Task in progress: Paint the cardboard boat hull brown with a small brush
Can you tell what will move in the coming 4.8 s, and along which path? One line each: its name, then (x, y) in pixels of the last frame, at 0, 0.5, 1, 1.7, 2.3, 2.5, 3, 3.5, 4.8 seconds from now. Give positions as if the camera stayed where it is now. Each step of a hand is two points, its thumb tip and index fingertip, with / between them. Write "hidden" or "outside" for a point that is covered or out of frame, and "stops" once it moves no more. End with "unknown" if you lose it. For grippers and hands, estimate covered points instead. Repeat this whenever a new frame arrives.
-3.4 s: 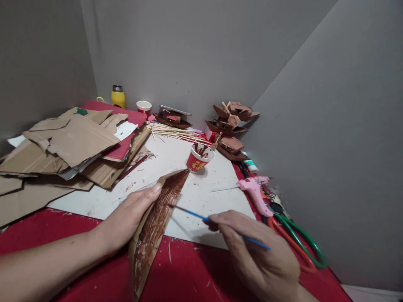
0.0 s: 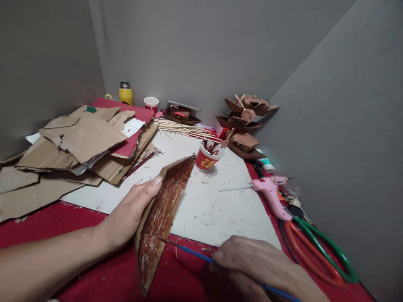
brown cardboard boat hull: (161, 218) (161, 221) (156, 218) (129, 174) (158, 185) (197, 219) (256, 227) (242, 228) (200, 205)
small blue paintbrush: hidden hidden (242, 235) (256, 208) (254, 264) (311, 294) outside (369, 281) hidden
left hand: (157, 178)/(173, 182) (167, 181)/(180, 203) (158, 175)/(175, 182) (116, 144)/(144, 151) (127, 154)/(163, 154) (173, 186)/(194, 167) unknown

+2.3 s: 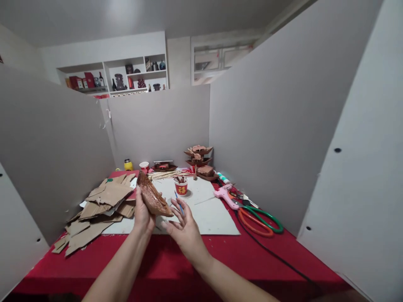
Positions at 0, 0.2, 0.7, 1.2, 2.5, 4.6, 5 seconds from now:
brown cardboard boat hull: (153, 197) (165, 202) (181, 198) (186, 205) (181, 211) (184, 205) (184, 205)
small blue paintbrush: (179, 206) (188, 204) (202, 199) (205, 200) hidden (209, 181) (204, 189)
left hand: (141, 186)/(151, 185) (152, 188)/(159, 185) (165, 190)/(168, 188) (170, 197)/(170, 191) (169, 208)/(161, 199) (171, 215)/(162, 183) (174, 223)/(168, 187)
right hand: (164, 221)/(176, 199) (172, 216)/(182, 198) (191, 213)/(196, 196) (198, 216)/(202, 196) (210, 198)/(210, 191) (213, 173)/(210, 182) (201, 184)/(202, 192)

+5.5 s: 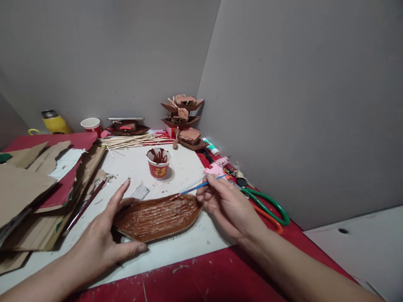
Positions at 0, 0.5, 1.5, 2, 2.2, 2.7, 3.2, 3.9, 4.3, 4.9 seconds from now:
brown cardboard boat hull: (157, 218) (150, 228) (117, 258) (112, 262) (112, 263) (107, 262) (105, 260) (66, 273) hidden hidden
small blue paintbrush: (199, 186) (187, 202) (170, 238) (171, 254) (172, 248) (169, 266) (164, 278) (171, 292) outside outside
left hand: (139, 241)/(124, 184) (121, 210)/(119, 176) (118, 199)/(132, 188) (115, 203)/(131, 191) (114, 203)/(132, 189) (111, 203)/(129, 192) (107, 201)/(127, 191) (56, 189)/(92, 181) unknown
right hand: (204, 174)/(203, 184) (194, 186)/(195, 196) (172, 229)/(169, 242) (171, 251)/(161, 265) (173, 249)/(158, 254) (169, 265)/(156, 281) (164, 277)/(155, 298) (179, 275)/(166, 293) outside outside

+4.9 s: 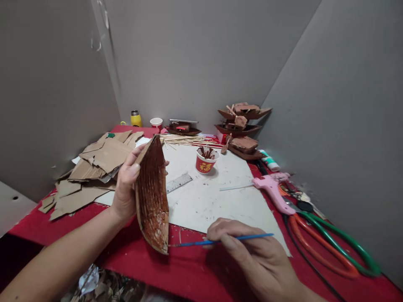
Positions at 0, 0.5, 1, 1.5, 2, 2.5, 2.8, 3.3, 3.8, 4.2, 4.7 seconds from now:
brown cardboard boat hull: (152, 195) (150, 191) (152, 190) (152, 190) (155, 200) (161, 206) (160, 208) (159, 209) (152, 203) (155, 201) (155, 200)
small blue paintbrush: (218, 241) (205, 269) (216, 260) (211, 260) (224, 275) (220, 270) (233, 282) (212, 264) (218, 252) (217, 253) (220, 245)
left hand: (139, 164)/(146, 146) (137, 160)/(145, 144) (137, 157)/(147, 152) (138, 155)/(145, 146) (144, 158)/(157, 154) (156, 165)/(170, 166) (153, 163)/(168, 163) (155, 165)/(172, 166) (145, 160)/(163, 158) (147, 163)/(162, 155) (144, 163)/(163, 159)
right hand: (221, 234)/(212, 242) (220, 289)/(205, 283) (222, 281)/(216, 276) (227, 282)/(205, 278) (225, 283)/(212, 275) (232, 291)/(205, 269) (247, 297)/(217, 280) (221, 261)/(201, 266) (228, 252)/(211, 254) (222, 246)/(207, 252) (224, 242)/(209, 248)

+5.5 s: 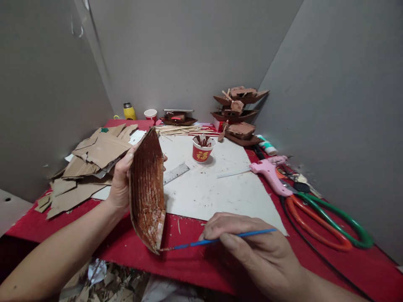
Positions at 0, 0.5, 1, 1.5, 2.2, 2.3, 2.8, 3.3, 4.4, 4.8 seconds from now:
brown cardboard boat hull: (147, 191) (146, 189) (149, 195) (150, 199) (154, 210) (154, 210) (162, 215) (164, 220) (167, 212) (165, 213)
small blue paintbrush: (215, 241) (225, 244) (217, 238) (213, 235) (217, 244) (223, 249) (228, 210) (224, 203) (227, 198) (224, 201)
left hand: (133, 152)/(151, 148) (132, 153)/(148, 149) (133, 158)/(152, 148) (137, 158)/(155, 151) (153, 161)/(167, 161) (152, 160)/(165, 160) (166, 168)/(177, 169) (171, 172)/(178, 177) (172, 174)/(186, 189) (171, 175)/(185, 186)
right hand: (221, 236)/(205, 240) (228, 245)/(208, 240) (217, 236)/(205, 234) (217, 238)/(203, 235) (216, 245)/(202, 242) (222, 250)/(209, 246) (222, 212)/(212, 206) (222, 206)/(211, 200) (223, 200)/(214, 192) (221, 204)/(211, 198)

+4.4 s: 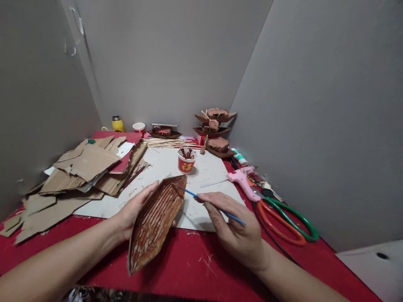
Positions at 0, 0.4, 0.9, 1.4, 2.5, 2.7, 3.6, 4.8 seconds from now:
small blue paintbrush: (209, 204) (207, 207) (220, 201) (206, 209) (195, 227) (201, 219) (194, 227) (189, 251)
right hand: (206, 207)/(198, 199) (205, 211)/(196, 204) (216, 203)/(208, 193) (204, 213)/(194, 207) (197, 230)/(187, 224) (203, 222)/(191, 217) (199, 227)/(186, 224) (197, 256)/(180, 249)

